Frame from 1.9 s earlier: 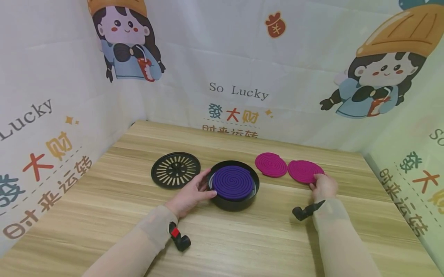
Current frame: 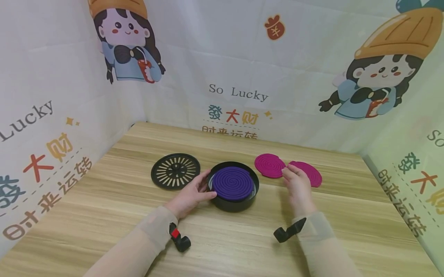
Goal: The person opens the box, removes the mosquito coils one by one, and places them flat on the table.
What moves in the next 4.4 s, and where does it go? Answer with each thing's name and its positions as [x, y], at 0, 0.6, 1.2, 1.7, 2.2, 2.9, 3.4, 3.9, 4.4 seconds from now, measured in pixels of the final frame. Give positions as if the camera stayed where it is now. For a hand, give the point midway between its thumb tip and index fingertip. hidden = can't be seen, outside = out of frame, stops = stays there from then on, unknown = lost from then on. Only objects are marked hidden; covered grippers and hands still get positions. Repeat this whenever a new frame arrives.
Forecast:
right hand: [276, 165] [253, 164] [244, 163] [242, 164] [242, 165] [239, 166] [240, 165] [240, 167] [238, 168]

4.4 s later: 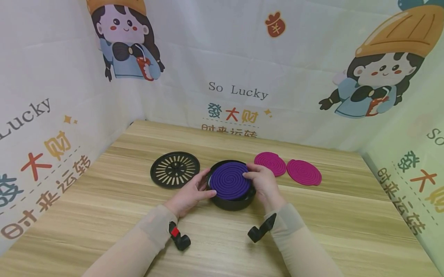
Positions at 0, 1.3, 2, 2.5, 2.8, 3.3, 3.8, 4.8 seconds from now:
purple mosquito coil: [230, 180] [231, 180] [231, 180] [231, 180] [231, 179] [234, 175] [239, 171] [273, 169]
right hand: [238, 167] [238, 167] [238, 167] [239, 168] [241, 167] [244, 166] [249, 164] [279, 166]

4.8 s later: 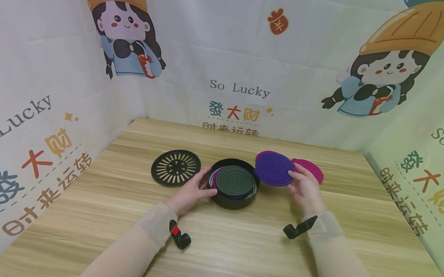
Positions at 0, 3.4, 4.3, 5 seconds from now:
purple mosquito coil: [275, 168] [344, 180] hidden [344, 183]
right hand: [280, 165] [334, 186] unknown

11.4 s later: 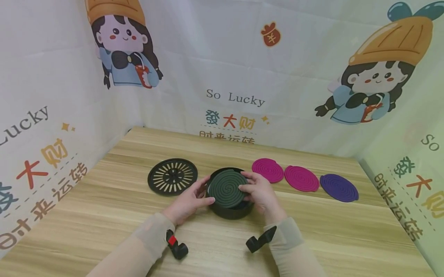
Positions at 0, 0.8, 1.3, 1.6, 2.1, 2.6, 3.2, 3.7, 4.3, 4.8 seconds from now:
dark green mosquito coil: [228, 189] [249, 179] [272, 179] [282, 182] [281, 195] [280, 199] stops
right hand: [233, 176] [256, 171] [276, 174] [285, 177] [283, 186] [282, 190] [285, 190] [286, 190] [287, 184] [266, 170]

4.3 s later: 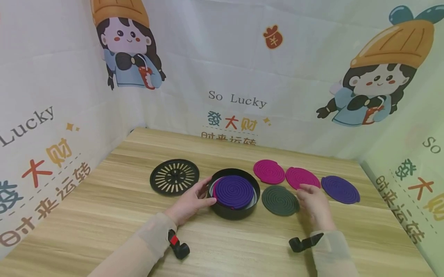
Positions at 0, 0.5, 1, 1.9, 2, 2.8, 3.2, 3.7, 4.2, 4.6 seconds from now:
right hand: [288, 185] [267, 171] [244, 170] [234, 173] stops

